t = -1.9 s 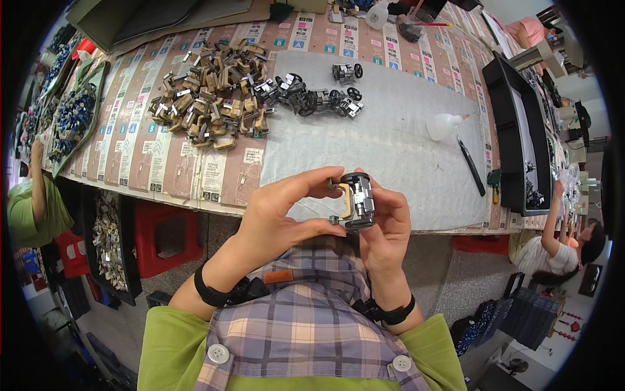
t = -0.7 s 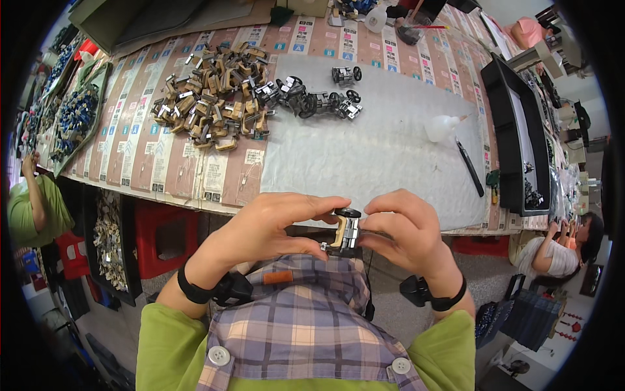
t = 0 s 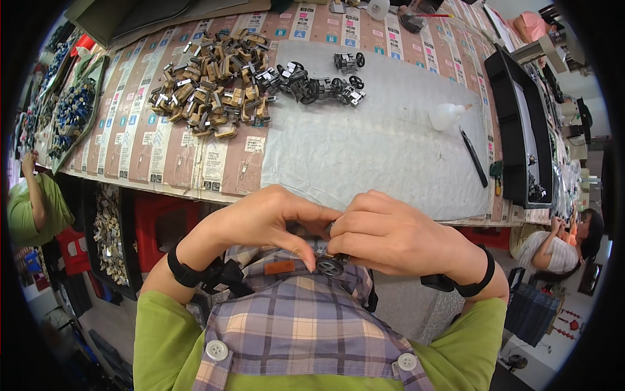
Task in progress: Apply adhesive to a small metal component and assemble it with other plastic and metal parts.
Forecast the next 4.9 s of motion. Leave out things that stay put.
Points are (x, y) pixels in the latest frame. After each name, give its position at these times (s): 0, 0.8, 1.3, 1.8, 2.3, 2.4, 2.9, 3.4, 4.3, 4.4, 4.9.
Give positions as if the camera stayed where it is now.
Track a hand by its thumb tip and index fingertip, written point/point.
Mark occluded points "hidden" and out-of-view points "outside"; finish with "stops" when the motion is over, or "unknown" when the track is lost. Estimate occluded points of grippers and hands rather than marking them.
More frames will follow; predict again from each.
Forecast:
white squeeze glue bottle: (445, 116) (445, 116) (445, 116) (445, 116) (445, 116) (445, 116) (455, 119) (350, 186) (422, 200) (428, 205) (415, 215)
wheeled toy chassis with tan seat: (331, 254) (374, 200) (367, 202) (390, 163) (530, 179) (535, 180) hidden hidden hidden hidden hidden
tan and gray toy seat piece: hidden hidden hidden hidden hidden (235, 130) (305, 152) (326, 160) (315, 178) stops
left hand: (314, 269)/(342, 222) (360, 233)/(357, 196) (353, 229)/(350, 199) (305, 182)/(296, 147) (231, 140)/(228, 123) (228, 141)/(229, 124) (293, 139)/(299, 129) (325, 154)/(322, 145) (313, 210)/(306, 150) (314, 209)/(306, 151) (315, 212)/(309, 155)
right hand: (353, 257)/(344, 248) (356, 219)/(374, 200) (355, 222)/(371, 202) (388, 182)/(401, 162) (526, 181)/(532, 183) (534, 179)/(541, 180) (443, 121)/(448, 116) (340, 207)/(336, 178) (416, 227)/(427, 191) (426, 230)/(437, 196) (406, 232)/(428, 201)

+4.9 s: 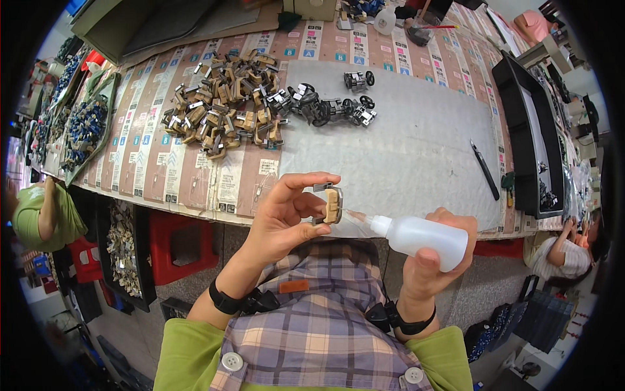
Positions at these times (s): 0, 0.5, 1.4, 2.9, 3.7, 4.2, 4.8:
white squeeze glue bottle: (425, 240) (419, 240) (471, 136) (460, 140) stops
tan and gray toy seat piece: (332, 204) (333, 204) (297, 186) (328, 197) (343, 197) (342, 200) (337, 233)
black and chrome wheeled toy chassis: (363, 111) (363, 111) (363, 111) (362, 186) (352, 189) (352, 197) (347, 234)
left hand: (329, 234)/(322, 178) (328, 231)/(324, 180) (301, 212)/(286, 167) (328, 228)/(321, 168) (344, 226)/(326, 173) (345, 228)/(329, 173) (326, 263)/(341, 201)
right hand: (416, 256)/(438, 223) (406, 253)/(433, 224) (462, 139)/(469, 128) (359, 203)/(369, 164) (366, 203)/(372, 182) (365, 212)/(367, 193) (364, 243)/(368, 233)

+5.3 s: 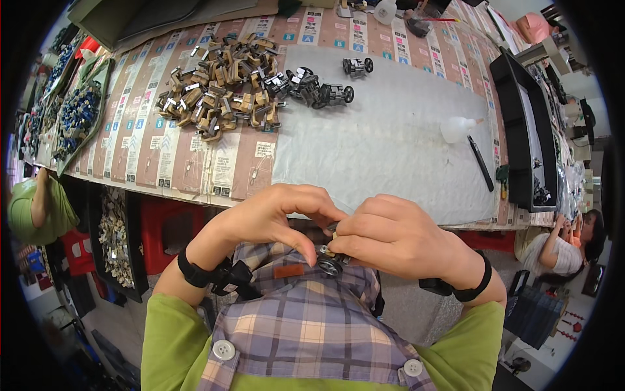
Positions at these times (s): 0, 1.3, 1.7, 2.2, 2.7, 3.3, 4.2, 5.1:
white squeeze glue bottle: (456, 129) (456, 129) (456, 129) (456, 129) (456, 129) (456, 129) (467, 146) (423, 159)
tan and gray toy seat piece: (330, 244) (355, 200) hidden hidden hidden hidden hidden hidden
black and chrome wheeled toy chassis: (331, 254) (369, 200) (552, 174) (537, 169) hidden hidden hidden hidden
tan and gray toy seat piece: hidden hidden hidden (271, 123) (277, 143) (334, 186) (322, 182) (325, 171)
left hand: (316, 266)/(346, 221) (355, 228)/(343, 201) (251, 156)/(250, 131) (275, 131)/(272, 115) (274, 154)/(272, 148) (318, 217)/(309, 150) (320, 213)/(319, 158) (319, 194)/(324, 149)
right hand: (356, 256)/(350, 245) (357, 218)/(366, 202) (552, 177)/(552, 178) (537, 175)/(543, 174) (466, 170)/(470, 157) (340, 193)/(341, 161) (456, 143)/(461, 132) (437, 171)/(427, 156)

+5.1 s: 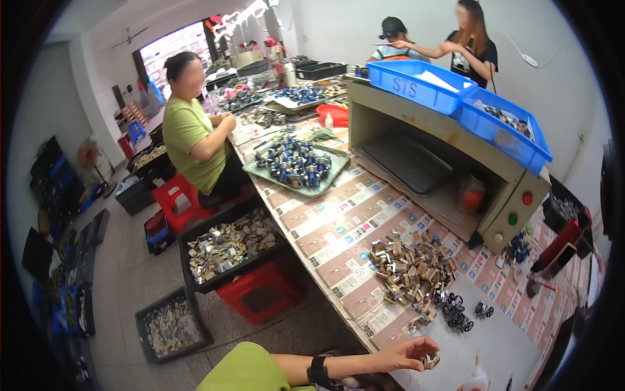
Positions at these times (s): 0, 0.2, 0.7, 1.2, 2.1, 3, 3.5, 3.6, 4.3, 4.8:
white squeeze glue bottle: (478, 379) (478, 370) outside outside outside (507, 370) stops
tan and gray toy seat piece: (432, 361) (433, 359) (431, 362) (431, 369) (431, 365) (427, 346) (431, 351) (438, 363) (438, 372) (438, 378)
black and chrome wheeled toy chassis: (461, 322) (461, 322) (461, 322) (461, 322) (461, 322) (461, 322) (452, 365) (441, 377) (443, 378) (450, 381)
left hand: (421, 370)/(438, 349) (425, 365)/(440, 346) (418, 373)/(437, 349) (419, 381)/(437, 355) (419, 377)/(437, 351) (419, 358)/(430, 329) (422, 362)/(438, 332) (424, 375)/(447, 347) unknown
right hand: (480, 388)/(480, 379) (482, 385)/(481, 375) outside/(482, 390) outside outside (480, 346)/(491, 333) (450, 373)/(457, 359) (436, 387)/(445, 371) (438, 386)/(460, 366) outside/(460, 372)

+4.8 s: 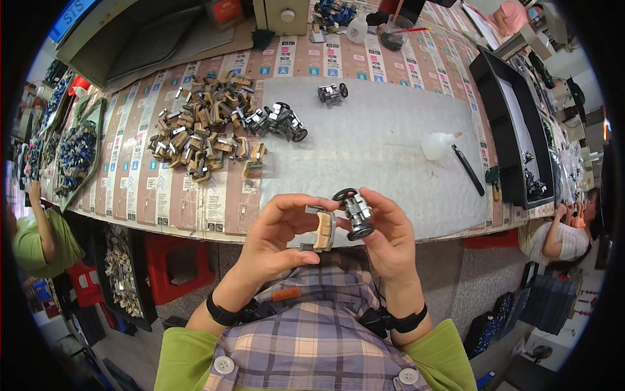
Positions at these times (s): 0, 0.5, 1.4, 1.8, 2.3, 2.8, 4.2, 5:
tan and gray toy seat piece: (323, 230) (331, 226) (333, 228) (336, 232) (333, 237) (329, 254) (334, 228) (375, 195)
black and chrome wheeled toy chassis: (354, 213) (343, 226) (343, 227) (344, 231) (341, 236) (335, 261) (348, 225) (394, 207)
left hand: (320, 264)/(315, 200) (329, 257)/(318, 199) (331, 257)/(327, 201) (333, 263)/(329, 204) (323, 268)/(331, 207) (317, 274)/(339, 229) (338, 250)/(331, 221) (345, 232)/(339, 195)
right hand: (359, 236)/(357, 193) (352, 243)/(357, 204) (352, 243)/(356, 208) (352, 247)/(357, 214) (350, 250)/(351, 222) (356, 269)/(343, 242) (341, 242)/(353, 225) (381, 221)/(389, 200)

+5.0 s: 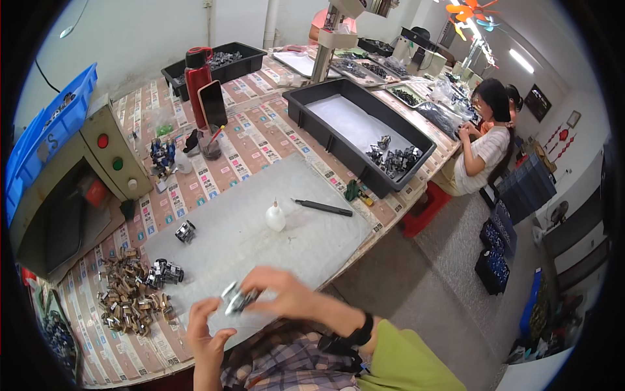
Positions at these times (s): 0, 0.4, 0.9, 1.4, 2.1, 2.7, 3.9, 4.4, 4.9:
white squeeze glue bottle: (275, 217) (275, 217) (275, 217) (271, 219) (214, 324) (213, 339) (229, 330) (225, 332) (240, 323)
black and chrome wheeled toy chassis: (241, 298) (391, 155) (385, 151) hidden hidden hidden hidden hidden hidden
tan and gray toy seat piece: hidden hidden hidden (156, 332) (181, 335) (190, 330) stops
tan and gray toy seat piece: (163, 302) (163, 302) (163, 302) (164, 321) (166, 325) stops
left hand: (237, 327)/(217, 306) (151, 331)/(150, 326) (176, 317)/(158, 308) (162, 331)/(155, 321) (186, 330)/(178, 324) (198, 332)/(190, 304) (219, 350)/(194, 317) (220, 349)/(195, 319) (218, 344)/(192, 315)
right hand: (249, 308)/(244, 292) (390, 157)/(397, 154) (385, 151)/(392, 140) (277, 227)/(286, 200) (228, 330)/(215, 313) (227, 355)/(214, 336) (243, 342)/(255, 308) (237, 340)/(250, 311) (249, 327)/(261, 298)

